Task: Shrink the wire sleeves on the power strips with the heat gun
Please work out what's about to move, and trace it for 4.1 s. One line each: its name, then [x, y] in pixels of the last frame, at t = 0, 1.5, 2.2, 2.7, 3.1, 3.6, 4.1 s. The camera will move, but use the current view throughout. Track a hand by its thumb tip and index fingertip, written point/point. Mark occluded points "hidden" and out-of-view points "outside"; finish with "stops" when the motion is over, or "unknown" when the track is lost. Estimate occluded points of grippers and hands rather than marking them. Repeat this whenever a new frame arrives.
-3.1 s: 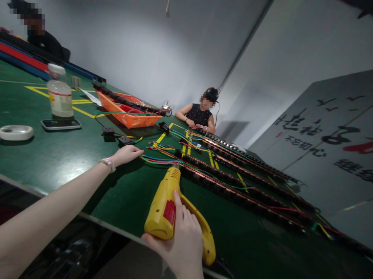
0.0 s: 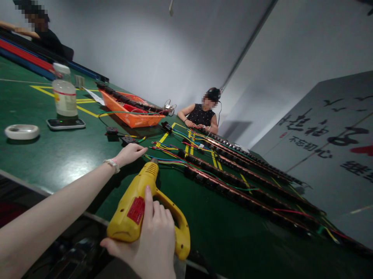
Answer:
yellow heat gun: [137, 205] [179, 203] [161, 206] [129, 204] [126, 202] [146, 207] [176, 202]
right hand: [97, 247]/[149, 186] [159, 229]/[189, 191] [131, 241]/[172, 192] [84, 246]/[142, 185] [81, 249]/[138, 184] [112, 255]/[157, 188] [154, 226]/[185, 190]

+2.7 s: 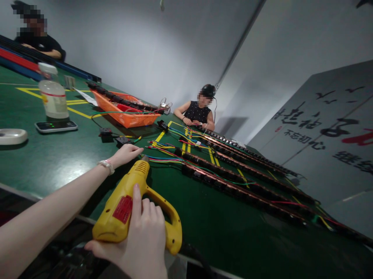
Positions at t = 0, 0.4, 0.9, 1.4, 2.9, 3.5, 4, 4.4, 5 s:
yellow heat gun: [125, 205] [122, 204] [143, 207] [174, 200] [118, 205] [146, 206] [177, 201] [174, 202] [142, 200]
left hand: [145, 150]/[135, 158] [144, 151]/[138, 159] [144, 152]/[137, 159] [145, 152]/[136, 160] [144, 149]/[136, 157] [144, 152]/[137, 159] [145, 153]/[139, 159] [146, 158]/[146, 158] [149, 153]/[148, 155]
right hand: [79, 251]/[137, 185] [75, 254]/[134, 184] [108, 258]/[153, 187] [152, 225]/[182, 188] [65, 257]/[131, 185] [112, 259]/[155, 189] [158, 227]/[186, 188] [153, 230]/[184, 190] [106, 242]/[152, 185]

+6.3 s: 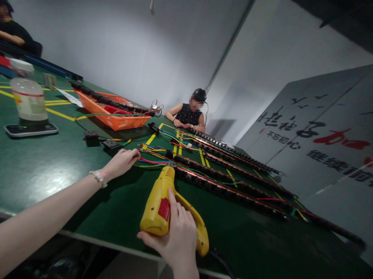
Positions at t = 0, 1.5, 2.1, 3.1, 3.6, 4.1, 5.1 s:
yellow heat gun: [162, 204] [128, 207] [160, 204] [121, 204] [131, 205] [157, 201] [126, 205]
right hand: [137, 234]/[173, 189] [97, 257]/[141, 188] [135, 238]/[170, 190] [80, 257]/[134, 185] [96, 259]/[142, 187] [132, 238]/[167, 187] [90, 259]/[139, 187]

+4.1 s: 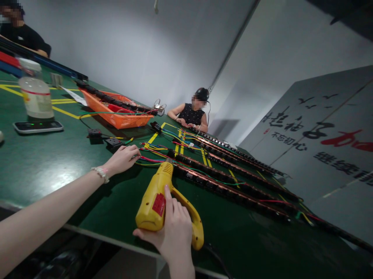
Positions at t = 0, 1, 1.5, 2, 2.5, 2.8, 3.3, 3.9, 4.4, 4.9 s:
yellow heat gun: [157, 199] [127, 202] [129, 202] [151, 200] [159, 202] [143, 200] [125, 201] [157, 196] [152, 198] [121, 200]
right hand: [132, 235]/[168, 186] [91, 253]/[140, 184] [92, 259]/[140, 185] [126, 241]/[162, 186] [136, 235]/[171, 186] [116, 240]/[155, 185] [86, 255]/[138, 183] [133, 227]/[168, 183] [127, 232]/[163, 183] [83, 250]/[134, 182]

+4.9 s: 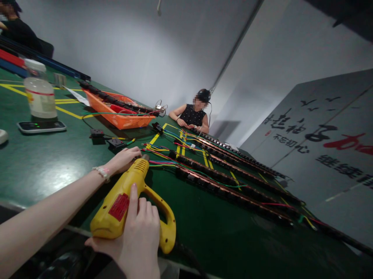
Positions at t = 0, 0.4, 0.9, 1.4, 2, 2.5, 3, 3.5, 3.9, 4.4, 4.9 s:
yellow heat gun: [122, 201] [127, 202] [156, 201] [154, 201] [122, 203] [123, 203] [123, 195] [140, 197] [158, 196] [158, 200] [131, 201]
bundle of colored power strip wires: [158, 163] [158, 163] [155, 162] [155, 162] [158, 164] [156, 163] [155, 164] [157, 164] [150, 163] [149, 162] [155, 164]
left hand: [139, 160]/[142, 160] [140, 158]/[141, 161] [140, 157]/[141, 160] [141, 158]/[142, 160] [140, 158]/[142, 159] [137, 152]/[137, 154] [137, 152]/[138, 149] [135, 152]/[136, 151] [137, 155]/[137, 157] [139, 151]/[133, 157] [138, 150]/[132, 158]
right hand: [83, 251]/[135, 184] [93, 255]/[140, 184] [130, 234]/[168, 187] [128, 232]/[166, 188] [82, 258]/[135, 186] [81, 258]/[135, 186] [87, 248]/[135, 179] [115, 244]/[150, 182] [135, 231]/[168, 183] [171, 225]/[179, 215] [144, 227]/[153, 217]

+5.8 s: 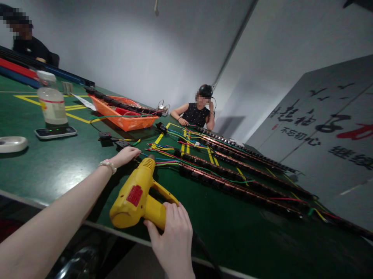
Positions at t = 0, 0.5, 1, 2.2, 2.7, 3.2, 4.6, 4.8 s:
yellow heat gun: [136, 196] [162, 196] [148, 195] [143, 194] [163, 195] [149, 193] [163, 197] [162, 196]
bundle of colored power strip wires: [160, 162] [155, 160] [152, 161] [162, 161] [155, 162] stops
right hand: [149, 220]/[160, 209] [172, 220]/[185, 209] [160, 222]/[168, 206] [156, 217]/[166, 204] [173, 218]/[183, 209] [157, 214]/[167, 211] [171, 219]/[177, 204] [172, 218]/[176, 204]

